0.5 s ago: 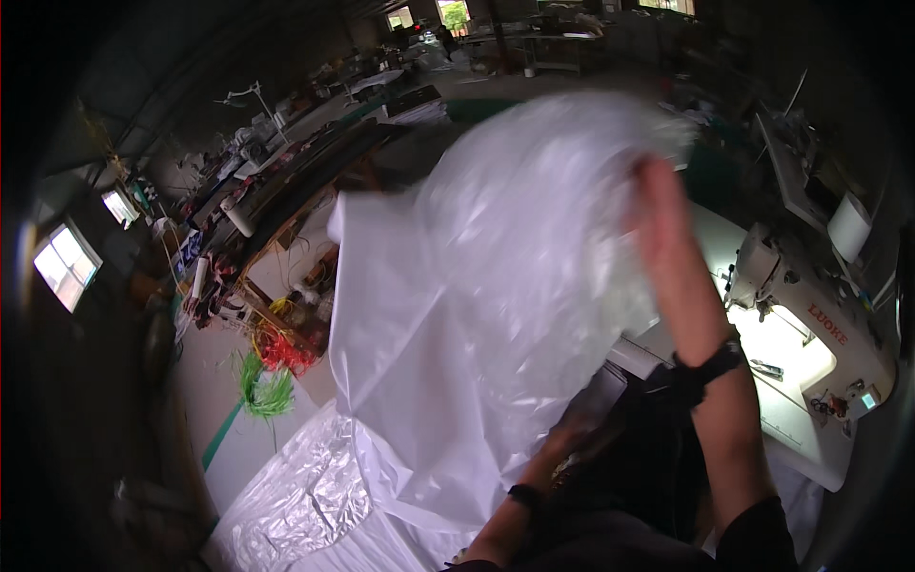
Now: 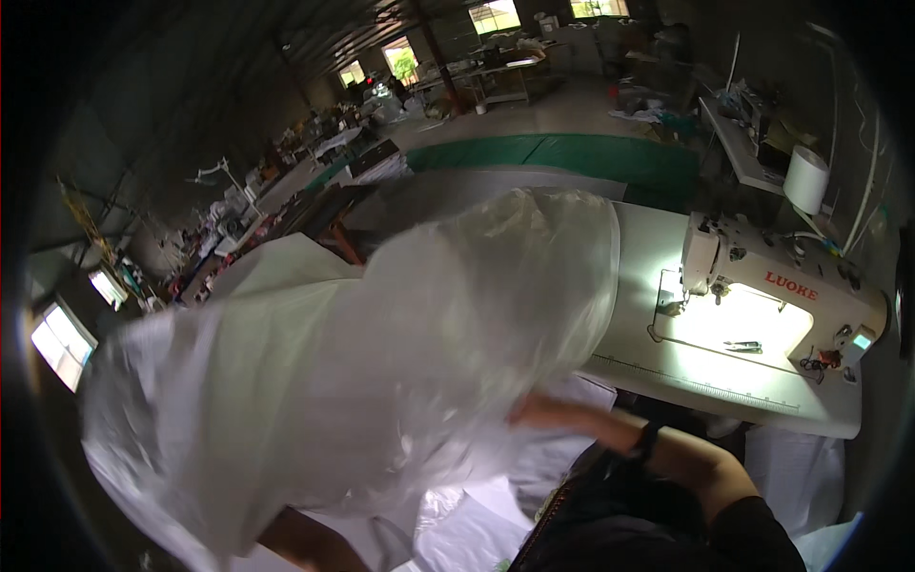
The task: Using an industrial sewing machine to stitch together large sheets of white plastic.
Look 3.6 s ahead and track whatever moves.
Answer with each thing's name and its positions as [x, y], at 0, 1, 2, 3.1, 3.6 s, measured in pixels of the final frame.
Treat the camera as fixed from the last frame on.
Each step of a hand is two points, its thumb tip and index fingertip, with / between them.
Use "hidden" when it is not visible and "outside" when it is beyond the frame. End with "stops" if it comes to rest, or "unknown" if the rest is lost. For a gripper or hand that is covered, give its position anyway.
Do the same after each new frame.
large white translucent plastic sheet: [379, 365] [516, 310] [504, 363] [526, 378] [543, 347]
left hand: [500, 467]/[497, 449] [413, 299]/[390, 269] [339, 399]/[330, 383] [564, 330]/[564, 326] [440, 335]/[433, 323]
right hand: [512, 425]/[505, 421] [670, 459]/[667, 435] [632, 284]/[633, 267] [677, 349]/[668, 348] [742, 269]/[733, 263]

